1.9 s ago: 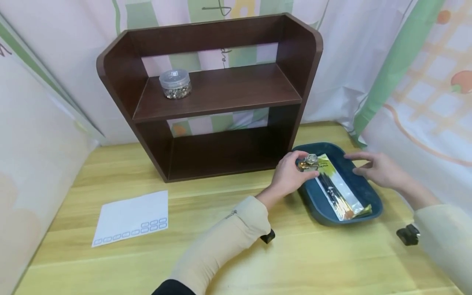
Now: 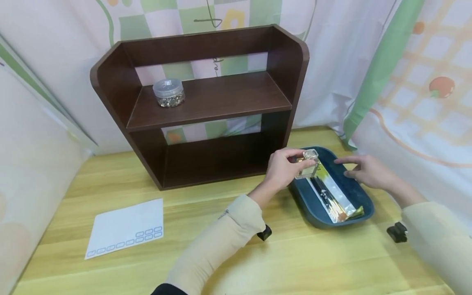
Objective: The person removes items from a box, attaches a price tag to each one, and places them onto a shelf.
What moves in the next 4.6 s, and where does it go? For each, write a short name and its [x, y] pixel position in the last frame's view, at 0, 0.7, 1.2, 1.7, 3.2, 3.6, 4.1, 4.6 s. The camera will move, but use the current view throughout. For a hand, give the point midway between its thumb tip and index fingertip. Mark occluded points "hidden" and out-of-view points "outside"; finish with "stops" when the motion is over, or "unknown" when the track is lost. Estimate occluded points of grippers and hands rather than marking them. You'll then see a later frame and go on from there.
glass perfume bottle: [308, 165] [278, 167] [259, 180] [240, 193] [226, 206] stops
left hand: [321, 157] [292, 160] [274, 174] [255, 188] [238, 200] [206, 203] [153, 215] [142, 226]
right hand: [350, 168] [350, 168] [346, 165] [347, 165] [341, 160] [303, 150] [231, 163] [182, 189]

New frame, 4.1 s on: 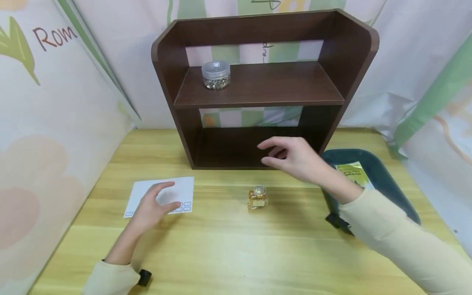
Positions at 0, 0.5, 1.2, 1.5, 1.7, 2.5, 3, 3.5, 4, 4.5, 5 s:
white sheet of price labels: [161, 196] [161, 196] [162, 195] [168, 188] [169, 190] [164, 195] [167, 193] [164, 193] [163, 195] stops
left hand: [187, 193] [176, 201] [175, 199] [174, 192] stops
right hand: [270, 156] [219, 173] [188, 187] [188, 186] [187, 183] [181, 188] [181, 183] [175, 188] [174, 189] [175, 187] [180, 189]

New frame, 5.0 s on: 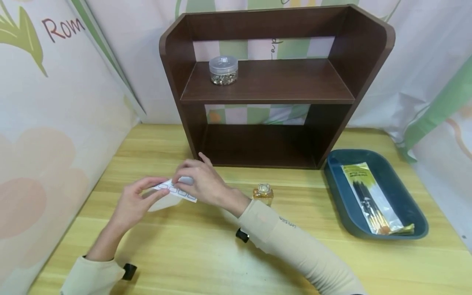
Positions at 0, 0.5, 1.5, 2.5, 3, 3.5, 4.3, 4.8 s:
white sheet of price labels: [168, 193] [167, 189] [177, 188] [181, 192] [177, 191] stops
small blue-bordered price tag: hidden hidden [223, 211] [264, 204] [268, 200] [263, 199] [265, 194] [265, 193]
left hand: [176, 186] [173, 184] [176, 195] [191, 209] [221, 199] [264, 194] [271, 193] [271, 193]
right hand: [185, 185] [188, 190] [233, 212] [277, 206] [280, 203] [275, 202] [277, 196] [278, 196]

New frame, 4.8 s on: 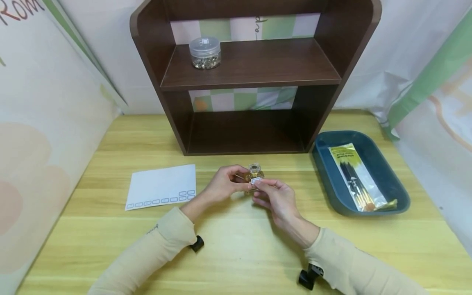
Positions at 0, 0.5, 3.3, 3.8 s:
glass perfume bottle: [254, 179] [253, 180] [263, 149] [277, 106]
small blue-bordered price tag: [255, 181] [254, 181] [262, 148] [276, 102]
left hand: [261, 181] [260, 181] [267, 148] [278, 103]

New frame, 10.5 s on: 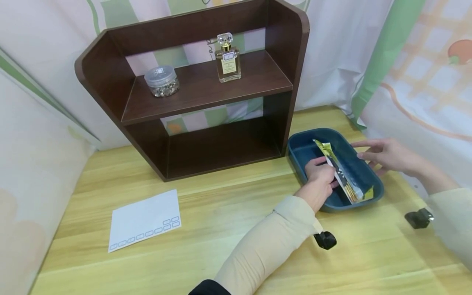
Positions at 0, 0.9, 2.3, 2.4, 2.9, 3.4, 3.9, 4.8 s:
packet of paintbrushes: [341, 172] [341, 170] [306, 166] [300, 168] [270, 188] [245, 209] [235, 214] [232, 217]
left hand: [341, 164] [343, 162] [309, 150] [303, 153] [275, 173] [251, 192] [231, 197] [194, 205]
right hand: [363, 150] [364, 151] [363, 151] [363, 151] [361, 152] [362, 152] [360, 152] [319, 143]

